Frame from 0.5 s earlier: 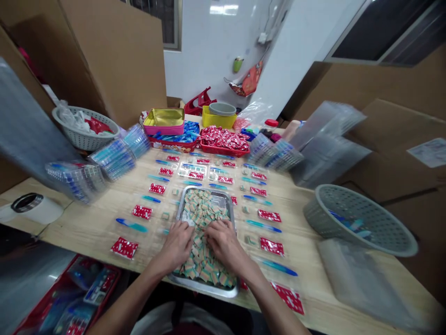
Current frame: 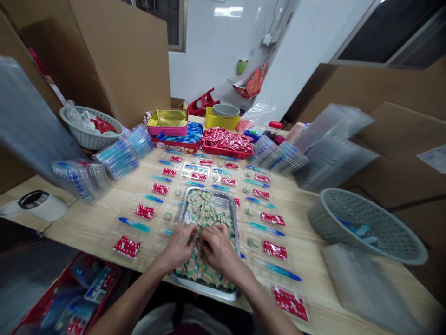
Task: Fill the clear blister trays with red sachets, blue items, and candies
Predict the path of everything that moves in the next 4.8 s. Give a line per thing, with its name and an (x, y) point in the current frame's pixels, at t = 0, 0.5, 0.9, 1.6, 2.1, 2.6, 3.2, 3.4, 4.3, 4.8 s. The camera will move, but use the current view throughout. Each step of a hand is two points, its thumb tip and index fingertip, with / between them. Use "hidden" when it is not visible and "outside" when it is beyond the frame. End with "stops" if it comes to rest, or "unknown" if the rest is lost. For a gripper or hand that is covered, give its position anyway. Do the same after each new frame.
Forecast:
small stack of tan-green candies: hidden hidden hidden (199, 240) (200, 244) (198, 244) (212, 253) stops
left hand: (190, 242)/(196, 240) (188, 239)/(194, 239) (186, 241)/(191, 240) (195, 245)/(199, 244) (197, 246)/(196, 243) (193, 245)/(196, 244) (202, 260)/(209, 256) stops
right hand: (207, 244)/(201, 247) (209, 248)/(204, 252) (210, 246)/(202, 248) (209, 251)/(199, 238) (208, 247)/(201, 229) (206, 248)/(200, 250) (218, 259)/(214, 255) (216, 256)/(214, 258) (216, 250)/(210, 255) (216, 260)/(209, 254)

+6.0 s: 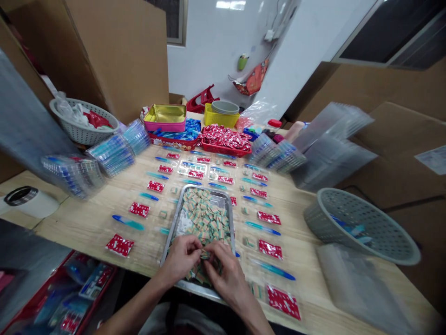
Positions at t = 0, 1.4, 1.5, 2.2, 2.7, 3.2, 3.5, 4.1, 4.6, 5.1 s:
small stack of tan-green candies: (204, 254) (205, 253) (205, 253) (202, 251) (203, 252) (201, 249) (190, 251) (146, 253) (147, 254) hidden
left hand: (200, 252)/(202, 252) (202, 252)/(203, 255) (202, 252)/(203, 255) (197, 259)/(203, 257) (198, 260)/(203, 258) (197, 256)/(202, 255) (188, 260)/(193, 252) (117, 255)/(126, 257) (139, 282)/(150, 271) (152, 261)/(154, 268)
right hand: (209, 260)/(202, 256) (210, 257)/(205, 257) (211, 256)/(206, 259) (206, 251)/(205, 256) (211, 252)/(206, 255) (207, 252)/(202, 259) (195, 251)/(195, 259) (153, 247)/(149, 253) (150, 248)/(150, 254) (185, 243)/(180, 242)

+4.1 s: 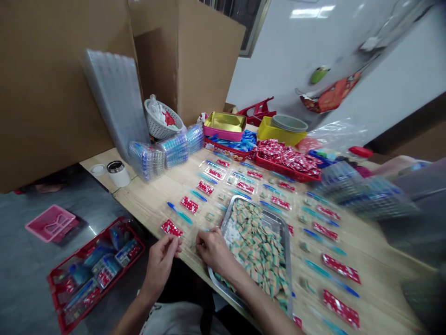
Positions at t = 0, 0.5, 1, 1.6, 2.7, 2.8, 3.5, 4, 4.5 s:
small stack of tan-green candies: hidden hidden hidden (264, 251) (284, 270) (286, 277) (287, 285) (288, 283) (282, 283)
left hand: (178, 239)/(183, 243) (189, 271)/(199, 266) (204, 257)/(204, 265) (239, 251)/(247, 250) (252, 269)/(262, 267) (251, 272)/(262, 275) (253, 279)/(264, 284) (251, 279)/(260, 284) (250, 278)/(257, 279)
right hand: (202, 244)/(199, 248) (199, 243)/(197, 250) (239, 254)/(234, 250) (258, 255)/(253, 255) (270, 271)/(267, 271) (269, 277)/(267, 274) (270, 278)/(267, 282) (273, 279)/(266, 280) (271, 280)/(263, 280)

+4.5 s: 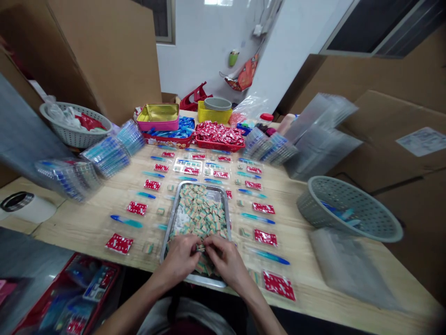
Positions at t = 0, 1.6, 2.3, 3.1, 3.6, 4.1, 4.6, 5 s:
small stack of tan-green candies: (201, 248) (177, 189) (157, 145) (156, 144) (155, 153) stops
left hand: (195, 253)/(202, 250) (184, 239)/(186, 227) unknown
right hand: (208, 246)/(203, 249) (180, 192)/(181, 192) (154, 148)/(156, 148) (154, 148)/(157, 148) (196, 204)/(194, 205) (215, 234)/(206, 236) (215, 239)/(213, 242) (212, 239)/(204, 241)

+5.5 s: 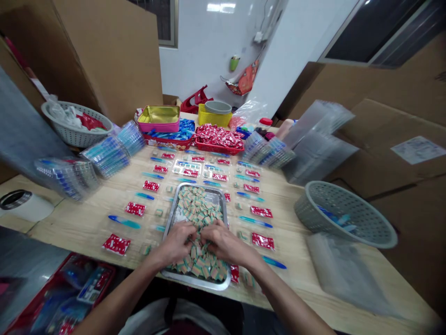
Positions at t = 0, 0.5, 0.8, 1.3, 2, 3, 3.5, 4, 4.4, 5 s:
small stack of tan-green candies: (199, 237) (197, 241) (196, 243) (195, 247) (197, 246) (196, 246) (196, 246) (193, 241) (181, 203) (148, 164)
left hand: (187, 242)/(194, 244) (186, 238)/(190, 243) (187, 237)/(191, 240) (186, 252)/(194, 251) (191, 253)/(199, 247) (190, 254)/(201, 244) (191, 253)/(202, 243) (190, 256)/(200, 231) (182, 243)/(179, 218) unknown
right hand: (212, 244)/(206, 249) (211, 244)/(206, 247) (210, 245)/(206, 249) (197, 250)/(195, 251) (203, 250)/(197, 245) (203, 243)/(201, 246) (204, 246)/(197, 246) (196, 248)/(193, 254) (182, 204)/(182, 207) (145, 162)/(149, 161)

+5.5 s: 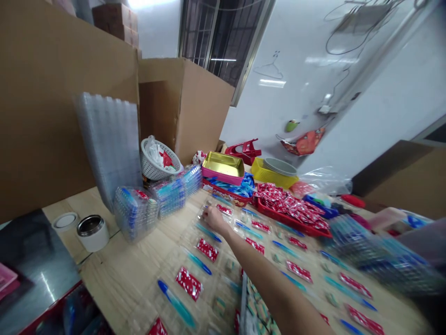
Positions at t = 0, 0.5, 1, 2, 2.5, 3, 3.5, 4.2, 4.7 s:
right hand: (202, 215)/(205, 214) (206, 220)/(205, 220) outside outside outside outside outside outside outside

